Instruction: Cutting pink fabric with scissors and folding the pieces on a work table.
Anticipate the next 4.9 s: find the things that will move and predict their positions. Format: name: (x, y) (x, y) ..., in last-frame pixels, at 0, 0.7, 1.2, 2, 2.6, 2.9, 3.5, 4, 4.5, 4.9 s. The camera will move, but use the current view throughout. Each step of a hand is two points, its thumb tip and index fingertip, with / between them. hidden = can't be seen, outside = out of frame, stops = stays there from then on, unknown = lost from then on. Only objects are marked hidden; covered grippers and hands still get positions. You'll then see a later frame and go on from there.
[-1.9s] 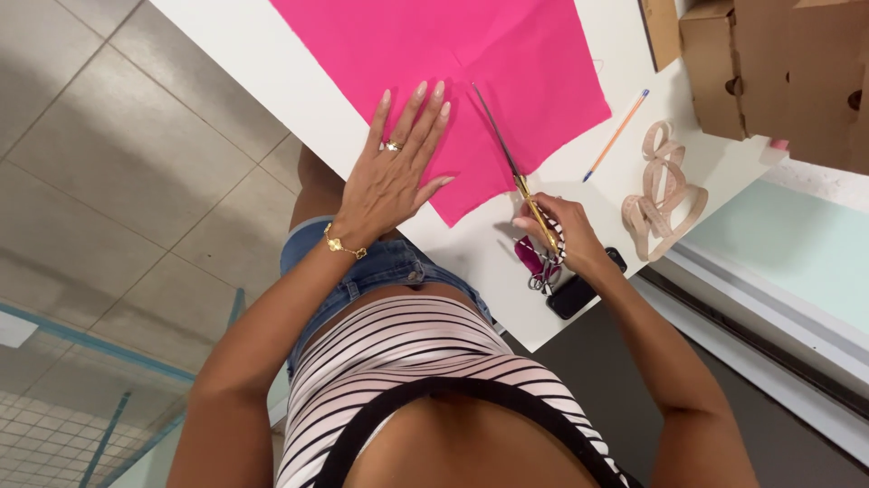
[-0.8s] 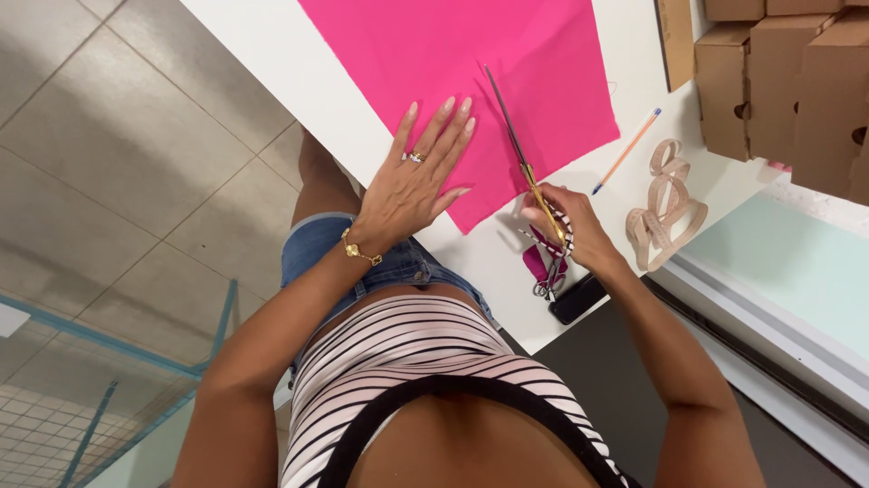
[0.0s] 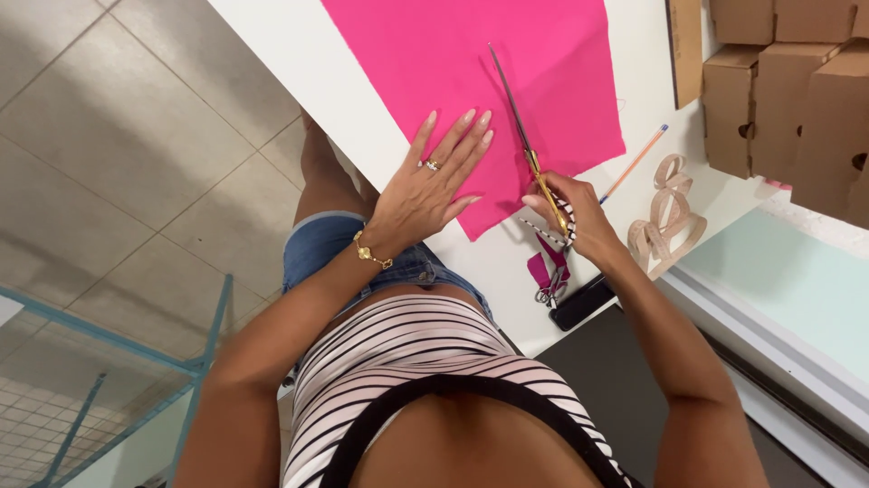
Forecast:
large gold-handled scissors: (531, 159) (527, 136) (521, 118) (507, 87) (500, 63) (495, 45) (485, 13) outside outside outside
left hand: (486, 192)/(498, 133) (482, 191)/(498, 134) (481, 191)/(497, 135) (479, 191)/(493, 137) (480, 191)/(494, 138) (479, 192)/(494, 138) (480, 192)/(495, 136) (483, 200)/(498, 138) (399, 81)/(419, 21) (395, 78)/(418, 25)
right hand: (525, 200)/(530, 196) (521, 186)/(526, 185) (514, 170)/(520, 170) (497, 141)/(503, 146) (493, 113)/(502, 127) (489, 97)/(497, 106) (471, 68)/(488, 90) (470, 46)/(483, 66) (457, 18)/(473, 45) outside/(460, 23)

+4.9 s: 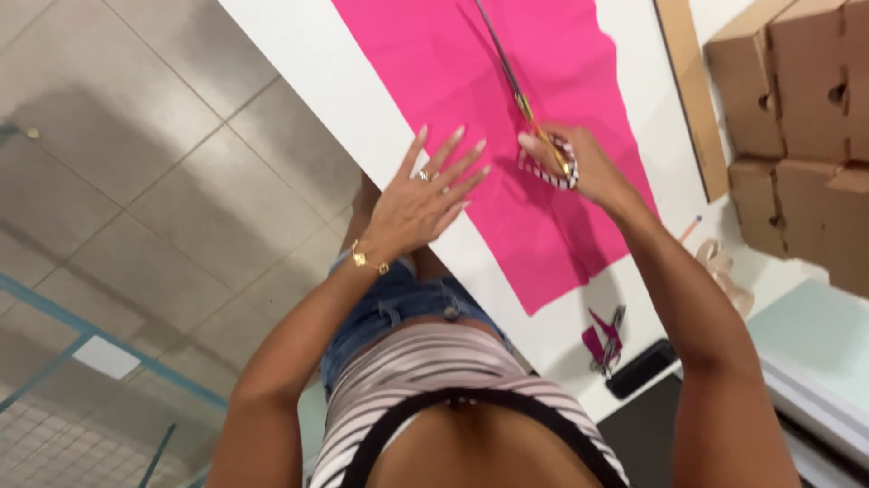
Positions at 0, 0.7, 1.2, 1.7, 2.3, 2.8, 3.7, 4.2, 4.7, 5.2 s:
large gold-handled scissors: (523, 104) (514, 85) (502, 68) (496, 47) (485, 17) outside outside outside outside outside
left hand: (476, 198)/(494, 162) (452, 153)/(472, 118) (446, 148)/(467, 119) (446, 150)/(467, 118) (444, 158)/(464, 126) (444, 158)/(462, 128) (443, 155)/(462, 126) (443, 153)/(460, 126) (443, 163)/(464, 129) (444, 168)/(464, 133)
right hand: (519, 140)/(523, 156) (512, 128)/(514, 133) (500, 117)/(505, 122) (493, 96)/(498, 103) (484, 71)/(494, 80) (470, 48)/(482, 58) outside/(468, 18) outside outside outside

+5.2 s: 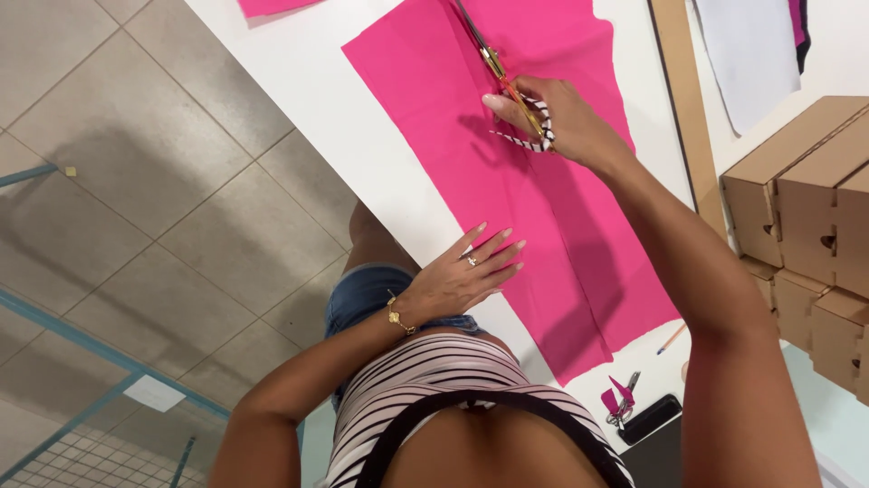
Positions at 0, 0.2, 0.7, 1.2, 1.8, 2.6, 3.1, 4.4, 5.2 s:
large gold-handled scissors: (490, 58) (491, 56) (487, 47) (649, 196) (682, 235) stops
pink fabric strip: hidden hidden hidden (485, 210) (468, 209) (465, 225) (560, 18) (577, 22) (577, 22)
white fabric strip: (747, 52) (747, 52) (747, 52) (747, 52) (747, 52) (747, 52) (747, 52) outside outside
left hand: (503, 287)/(523, 262) (503, 287)/(523, 262) (503, 290)/(525, 265) (433, 112)/(405, 63) (376, 64)/(364, 31) (391, 5)/(377, 2) outside outside outside
right hand: (483, 100)/(534, 119) (484, 99)/(537, 117) (479, 89)/(532, 105) (610, 245)/(646, 198) (634, 316)/(661, 310) (563, 351)/(571, 352) (703, 254)/(703, 255) outside (718, 171)/(739, 183)

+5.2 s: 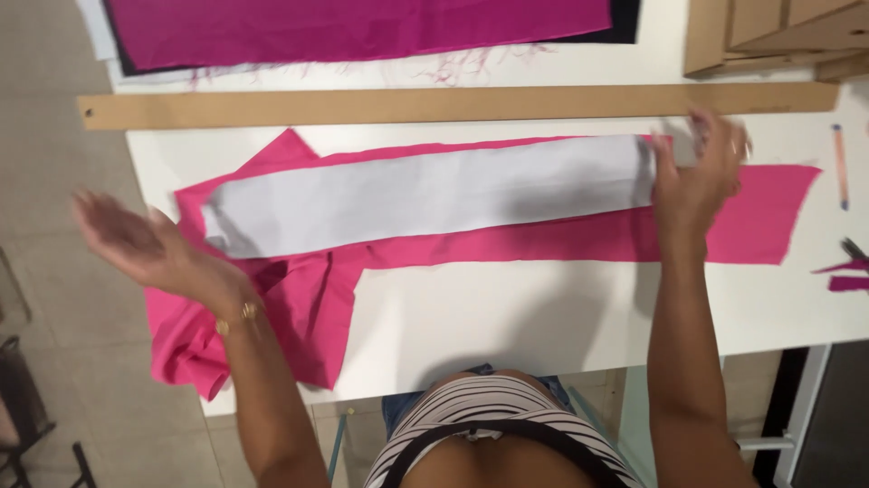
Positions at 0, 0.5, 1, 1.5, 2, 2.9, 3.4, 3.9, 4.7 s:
magenta satin strip: (360, 27) (357, 15) (462, 59) (451, 197) stops
black fabric strip with white backing: (625, 20) (625, 20) (625, 20) (625, 20) (625, 20) (363, 3) (361, 8) (367, 6) (390, 15)
left hand: (158, 208)/(103, 202) (415, 13)/outside (449, 79)/(397, 48) (276, 213)/(276, 219) (300, 94)/(298, 73) outside outside (514, 3)/outside (343, 32)/outside
right hand: (649, 126)/(679, 112) outside (674, 42)/(709, 34) (636, 178)/(644, 174) (617, 52)/(648, 28) (587, 23)/outside (583, 15)/outside outside outside

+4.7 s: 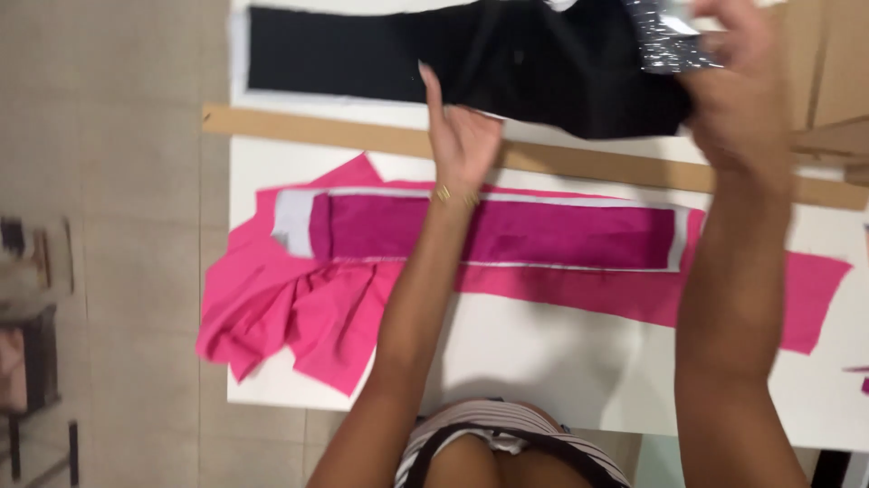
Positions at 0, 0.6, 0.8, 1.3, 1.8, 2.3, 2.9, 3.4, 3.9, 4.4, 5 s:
pink fabric strip: (500, 191) (500, 191) (500, 191) (500, 191) (493, 188) (483, 201) (555, 306) (524, 323) (622, 392) (618, 380) (690, 398)
black fabric strip with white backing: (468, 61) (469, 208) (458, 234) (482, 229) (466, 233) (479, 264) (544, 375) (536, 373) (735, 386) (724, 371) (758, 399)
left hand: (424, 71)/(466, 42) (255, 199)/(259, 169) (292, 229)/(295, 203) (295, 239)/(275, 216) (440, 304)/(440, 286) (411, 266)/(477, 242) (306, 310)/(313, 278) (389, 370)/(387, 348) (675, 454)/(709, 437) (558, 378)/(531, 351) (703, 444)/(696, 399)
right hand: (653, 46)/(678, 13) (718, 221)/(717, 209) (678, 245)/(676, 237) (670, 229)/(715, 221) (669, 230)/(681, 224) (652, 315)/(671, 299) (837, 459)/(818, 418) (711, 378)/(715, 367) (758, 396)/(686, 370) (705, 406)/(714, 380) (717, 421)/(682, 384)

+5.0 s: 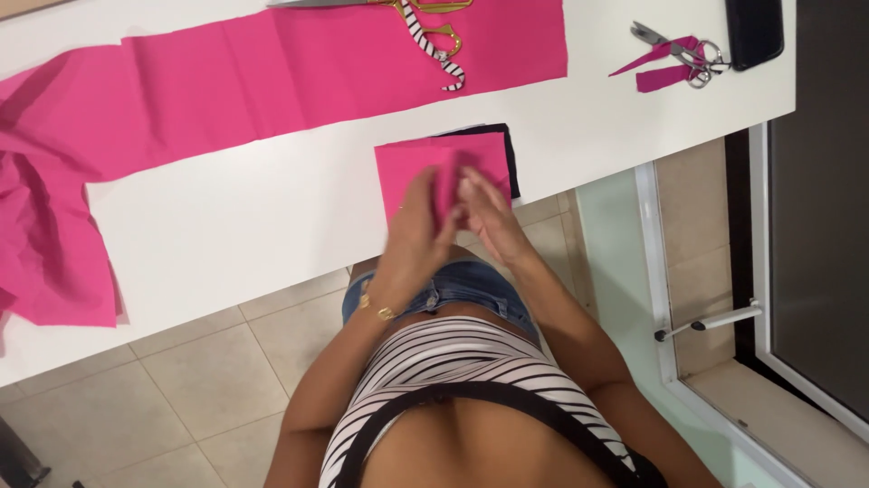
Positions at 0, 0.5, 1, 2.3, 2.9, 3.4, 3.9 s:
large gold-handled scissors: (401, 4) (401, 4) (401, 4) outside outside outside outside
large pink fabric: (163, 98) (163, 98) (163, 98) (163, 98) (131, 124) (207, 205) (230, 203)
pink fabric strip: (441, 174) (449, 173) (254, 77) outside stops
black fabric strip with white backing: (506, 142) (457, 221) (278, 156) outside stops
left hand: (451, 211)/(427, 167) (422, 188)/(392, 170) (264, 72)/(228, 57) (35, 209)/(10, 190) outside (85, 260)/(101, 239) (5, 177)/outside
right hand: (462, 182)/(443, 166) (494, 168)/(523, 131) (452, 133)/(464, 103) outside outside outside (242, 156)/(209, 119)

